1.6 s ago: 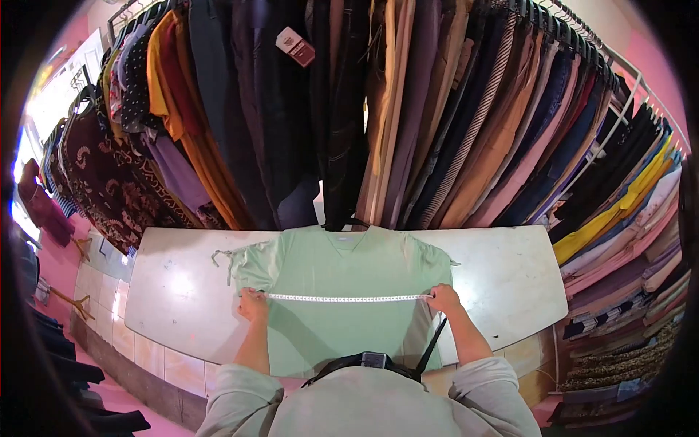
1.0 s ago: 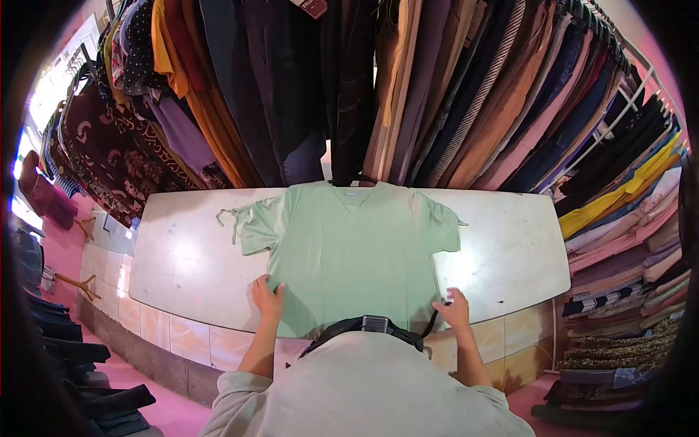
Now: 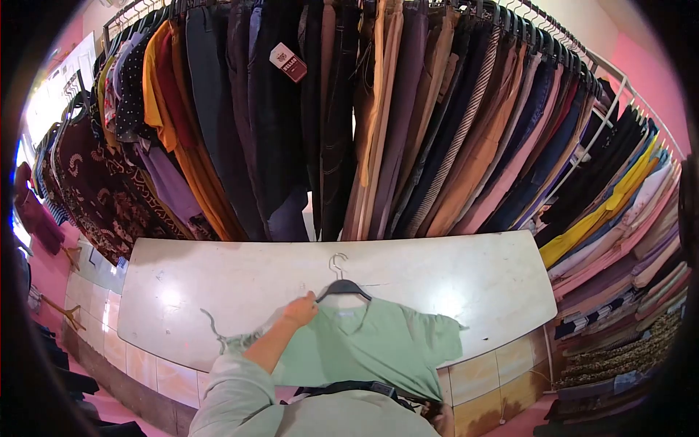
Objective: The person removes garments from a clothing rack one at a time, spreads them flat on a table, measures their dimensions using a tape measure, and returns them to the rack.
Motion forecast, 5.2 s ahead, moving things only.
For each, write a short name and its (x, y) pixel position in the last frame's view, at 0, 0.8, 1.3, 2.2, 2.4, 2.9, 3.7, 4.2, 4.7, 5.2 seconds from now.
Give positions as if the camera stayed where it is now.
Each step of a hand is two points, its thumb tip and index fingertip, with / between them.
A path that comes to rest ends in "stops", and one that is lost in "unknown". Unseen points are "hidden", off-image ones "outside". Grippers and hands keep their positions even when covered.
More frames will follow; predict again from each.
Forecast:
mint green dress on black hanger: (360, 350) (340, 305) (318, 314) (341, 312) (344, 308) (343, 319) (342, 324) (337, 316) (327, 307) (333, 306)
round black and pink tape measure with strap: (435, 411) (341, 273) (335, 322) (335, 322) (335, 322) (335, 322) (335, 322) (335, 322) (333, 326) (450, 320)
left hand: (314, 306)/(308, 294) (197, 334)/(195, 334) (181, 343)/(177, 342) (176, 337)/(166, 327) (185, 341)/(171, 331) (237, 341)/(215, 331) (253, 340)/(233, 330) (258, 339)/(235, 330) (181, 334)/(172, 323) (176, 306)/(173, 292)
right hand: (441, 395)/(439, 394) (335, 280)/(347, 261) (364, 291)/(369, 277) (470, 385)/(475, 382) (467, 343)/(483, 334) (449, 278)/(463, 266) (439, 268)/(447, 254) (449, 285)/(465, 275) (327, 331)/(332, 314) (464, 305)/(461, 297)

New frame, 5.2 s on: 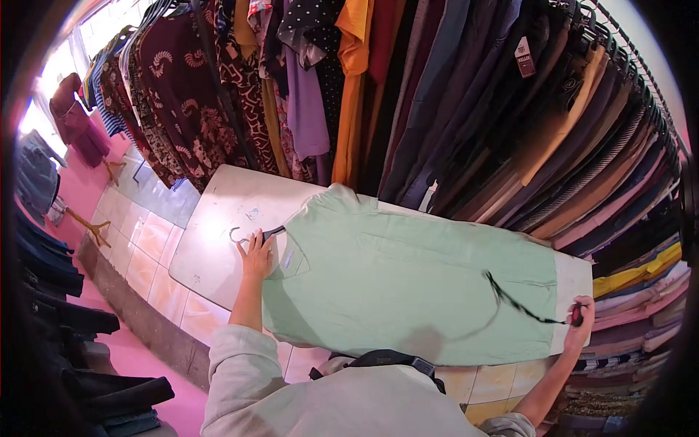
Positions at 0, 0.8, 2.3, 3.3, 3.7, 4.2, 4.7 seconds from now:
round black and pink tape measure with strap: (576, 315) (370, 312) (413, 318) (511, 327) (507, 325) (502, 326) (518, 329)
left hand: (270, 254)/(270, 237) (335, 305)/(325, 295) (262, 280)/(247, 273) (393, 325)/(393, 315) (392, 322)/(392, 313) (483, 333)/(486, 320) (495, 333)/(493, 327)
right hand: (586, 305)/(583, 299) (364, 313)/(367, 313) (407, 317)/(410, 317) (499, 328)/(501, 329) (503, 327)/(504, 326) (501, 326)/(502, 325) (515, 330)/(514, 331)

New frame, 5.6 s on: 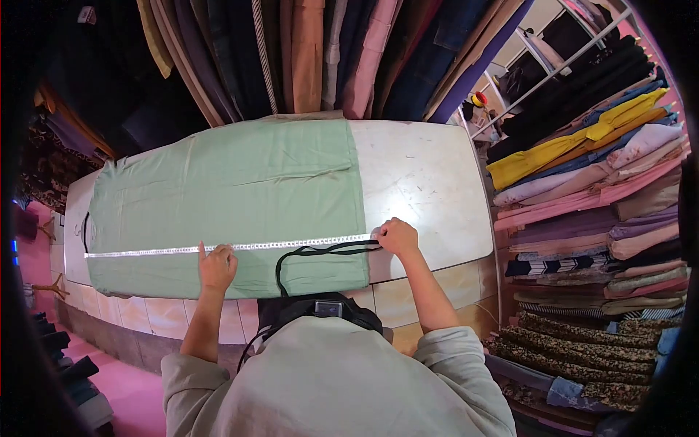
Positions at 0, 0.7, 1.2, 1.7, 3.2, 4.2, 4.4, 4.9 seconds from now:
mint green dress on black hanger: (229, 210) (229, 210) (229, 210) (229, 210) (201, 218) (148, 302) (134, 304) (141, 330)
round black and pink tape measure with strap: (381, 235) (349, 240) (338, 249) (432, 194) (384, 224) stops
left hand: (230, 255)/(230, 251) (232, 268)/(223, 250) (231, 268)/(215, 250) (231, 267)/(218, 251) (99, 259)/(96, 261) (83, 280)/(82, 270) (79, 288)/(79, 279) (66, 271)/(67, 262)
right hand: (376, 237)/(384, 237) (345, 244)/(348, 233) (338, 252)/(341, 239) (428, 190)/(437, 187) (201, 274)/(204, 254) (103, 317)/(102, 314) (76, 301)/(79, 298) (96, 346)/(109, 354)

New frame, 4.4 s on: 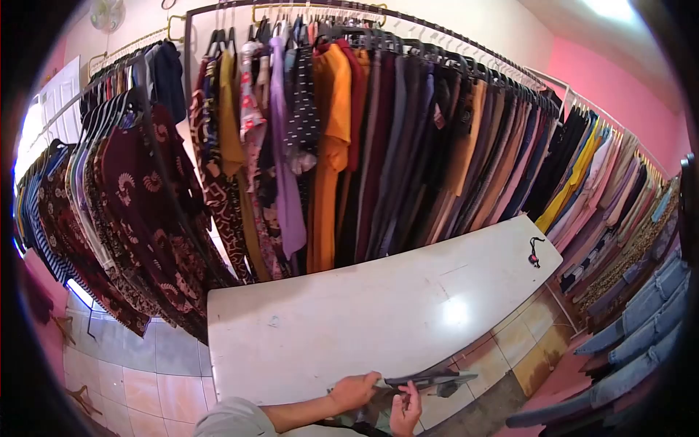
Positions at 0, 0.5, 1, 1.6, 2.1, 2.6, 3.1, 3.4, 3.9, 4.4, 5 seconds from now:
mint green dress on black hanger: (388, 402) outside outside (67, 320) (57, 214) (74, 200) (75, 209) stops
brown and red batik dress on black hanger: (76, 246) (76, 246) (76, 246) (76, 246) (76, 246) (76, 246) (76, 246) (71, 234) (81, 222) (123, 332) outside
left hand: (375, 390)/(375, 378) (274, 397)/(274, 385) (182, 401)/(184, 393) (122, 360)/(123, 357) (103, 316)/(105, 313) (104, 314)/(107, 311) (104, 323)/(106, 321) (100, 323)/(102, 321) (104, 318)/(107, 315) (125, 319)/(128, 317) (173, 366)/(176, 363)
right hand: (399, 396)/(407, 387) outside outside unknown

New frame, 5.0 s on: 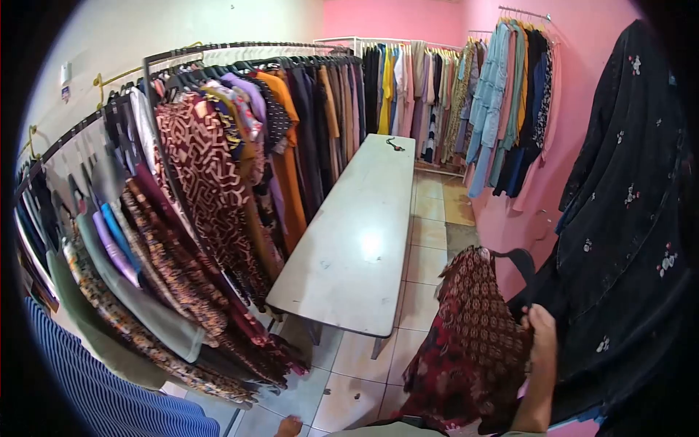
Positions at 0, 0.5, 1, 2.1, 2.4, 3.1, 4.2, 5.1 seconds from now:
brown and red batik dress on black hanger: (470, 344) (451, 313) (433, 242) (412, 195) (413, 188) (393, 186) (378, 207) (377, 206)
left hand: (304, 415)/(300, 412) (429, 273)/(423, 265) (421, 210)/(418, 209) (391, 194)/(391, 194) (387, 184)/(389, 187) (387, 185)/(388, 186) (370, 192)/(358, 193) (371, 192)/(361, 192)
right hand: (530, 311)/(525, 310) (439, 252)/(445, 239) (448, 198)/(449, 194) (442, 139)/(442, 136) (439, 131)/(439, 131) (391, 133)/(390, 130) (370, 156)/(369, 152) (384, 171)/(378, 164)

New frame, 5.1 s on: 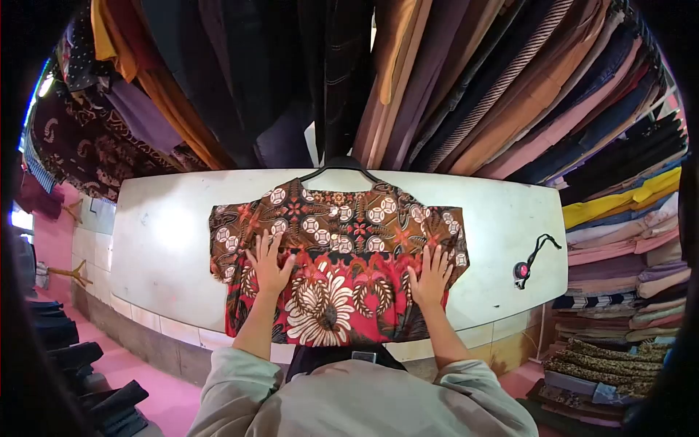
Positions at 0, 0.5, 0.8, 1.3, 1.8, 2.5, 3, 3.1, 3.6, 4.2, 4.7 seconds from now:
round black and pink tape measure with strap: (522, 270) (522, 270) (522, 270) (522, 270) (522, 270) (522, 270) (522, 270) (522, 270) (519, 271) (589, 274) (327, 270)
left hand: (292, 257)/(279, 235) (212, 310)/(210, 312) (259, 294)/(244, 275) unknown
right hand: (410, 268)/(429, 247) (412, 263)/(430, 243) (435, 268)/(456, 250) (438, 316)/(440, 316) (450, 278)/(465, 266) (433, 231)/(445, 218) (453, 235)/(463, 219) (478, 239)/(490, 229) (514, 269)/(525, 271) (608, 267)/(596, 252) (314, 273)/(328, 254)

